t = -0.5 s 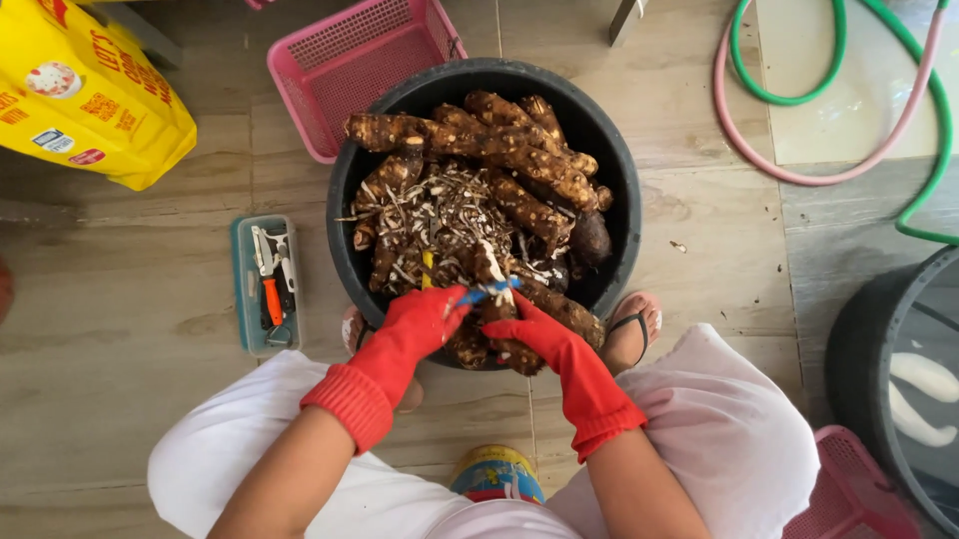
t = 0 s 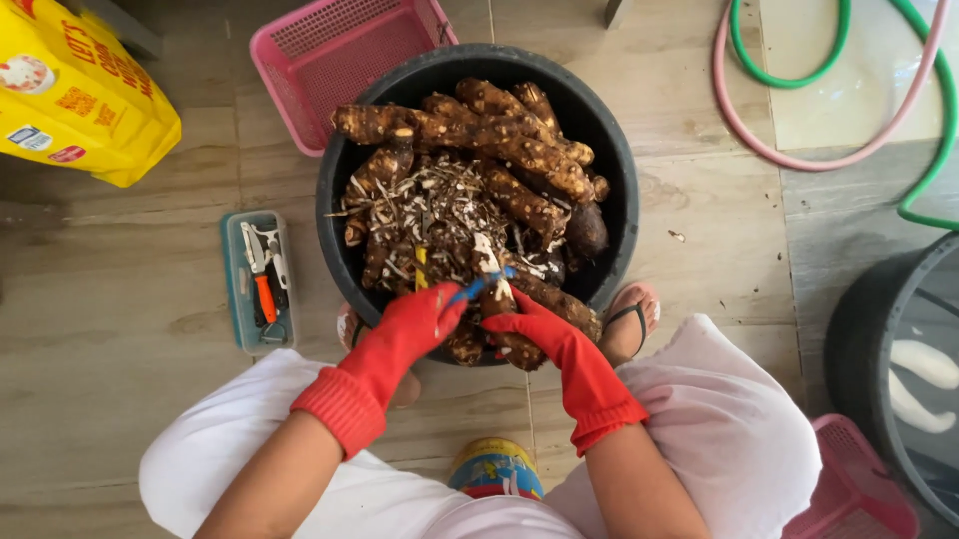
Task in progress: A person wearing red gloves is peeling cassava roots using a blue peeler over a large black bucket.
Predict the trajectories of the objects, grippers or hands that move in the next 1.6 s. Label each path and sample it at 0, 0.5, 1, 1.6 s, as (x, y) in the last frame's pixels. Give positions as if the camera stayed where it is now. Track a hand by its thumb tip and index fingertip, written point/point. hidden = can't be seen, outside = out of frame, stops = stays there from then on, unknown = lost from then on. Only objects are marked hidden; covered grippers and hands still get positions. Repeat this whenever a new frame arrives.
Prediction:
blue peeler: (478, 286) (460, 236) (496, 290) (484, 273)
partly peeled cassava root: (499, 302) (506, 295) (515, 289) (514, 312)
left hand: (461, 311)/(460, 296) (451, 254)/(444, 252) (471, 312)/(471, 287) (464, 297)/(462, 281)
right hand: (484, 326)/(498, 291) (497, 312)/(505, 287) (496, 302)/(513, 271) (495, 335)/(511, 289)

